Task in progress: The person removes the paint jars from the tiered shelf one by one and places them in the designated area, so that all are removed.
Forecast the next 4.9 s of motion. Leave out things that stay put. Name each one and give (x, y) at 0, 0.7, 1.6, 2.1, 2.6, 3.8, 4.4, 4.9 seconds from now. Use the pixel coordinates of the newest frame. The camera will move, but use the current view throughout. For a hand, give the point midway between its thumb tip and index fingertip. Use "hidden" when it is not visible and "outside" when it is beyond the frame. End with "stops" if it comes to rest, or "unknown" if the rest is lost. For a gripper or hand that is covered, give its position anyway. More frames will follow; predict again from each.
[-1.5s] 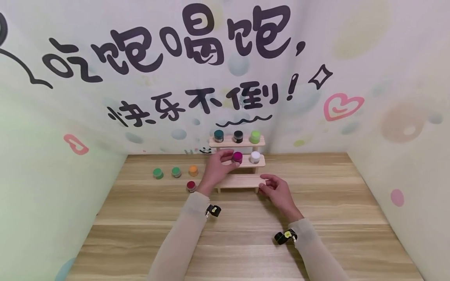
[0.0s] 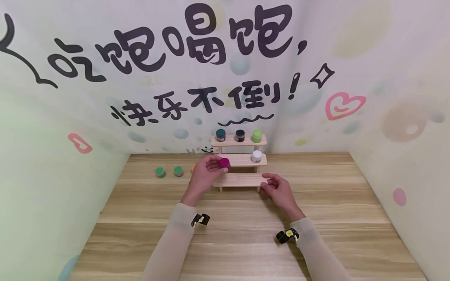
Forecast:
magenta paint jar: (225, 164) (202, 168) (181, 177) (174, 182) (173, 187) stops
left hand: (224, 165) (202, 168) (181, 176) (175, 181) (173, 187) (170, 181) (178, 172) (190, 166)

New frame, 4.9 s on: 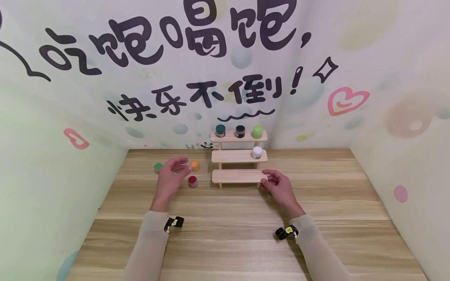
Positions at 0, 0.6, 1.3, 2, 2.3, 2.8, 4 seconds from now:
white paint jar: (257, 152) (257, 152) (257, 152) (257, 152) (257, 152) (257, 151) (242, 157)
left hand: (189, 162) (207, 156) (232, 153) (250, 152) (255, 152) (257, 151) (243, 157)

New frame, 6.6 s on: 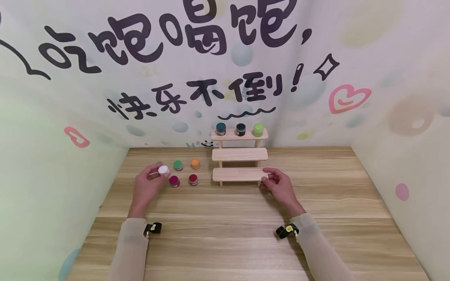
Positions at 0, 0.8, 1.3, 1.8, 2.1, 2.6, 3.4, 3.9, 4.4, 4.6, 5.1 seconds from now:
white paint jar: (164, 171) (154, 182) stops
left hand: (165, 169) (156, 180) (155, 179) (153, 171) (158, 165) (173, 157) (193, 144) (205, 136) (215, 131) (218, 129) (221, 129)

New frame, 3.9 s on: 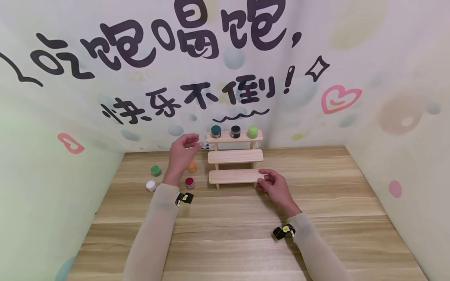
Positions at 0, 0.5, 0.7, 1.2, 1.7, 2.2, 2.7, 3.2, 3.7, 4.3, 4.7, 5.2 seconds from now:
dark teal paint jar: (216, 131) (216, 131) (216, 131) (216, 132) (209, 134) (201, 141) (196, 151) (190, 163) (187, 173) (185, 187) (186, 196) (187, 201)
left hand: (200, 139) (210, 133) (213, 132) (216, 132) (210, 135) (203, 141) (197, 150) (192, 162) (188, 172) (186, 186) (187, 195) (188, 200)

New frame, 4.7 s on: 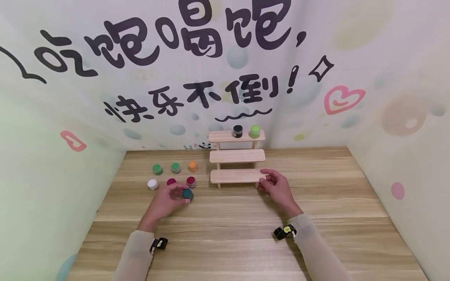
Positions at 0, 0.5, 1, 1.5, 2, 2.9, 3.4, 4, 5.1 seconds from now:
left hand: (189, 194) (189, 199) (189, 198) (184, 184) (191, 167) (205, 148) (218, 136) (232, 131) (239, 132)

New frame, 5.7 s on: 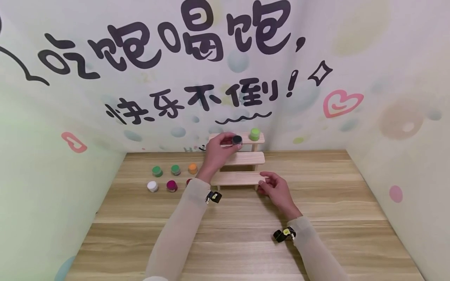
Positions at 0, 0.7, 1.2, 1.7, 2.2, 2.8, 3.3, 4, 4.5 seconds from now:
black paint jar: (237, 140) (218, 150) (205, 156) (192, 170) (179, 179) (169, 195) (166, 205) stops
left hand: (238, 141) (219, 150) (206, 156) (193, 168) (181, 177) (170, 194) (168, 203) (168, 201) (162, 193)

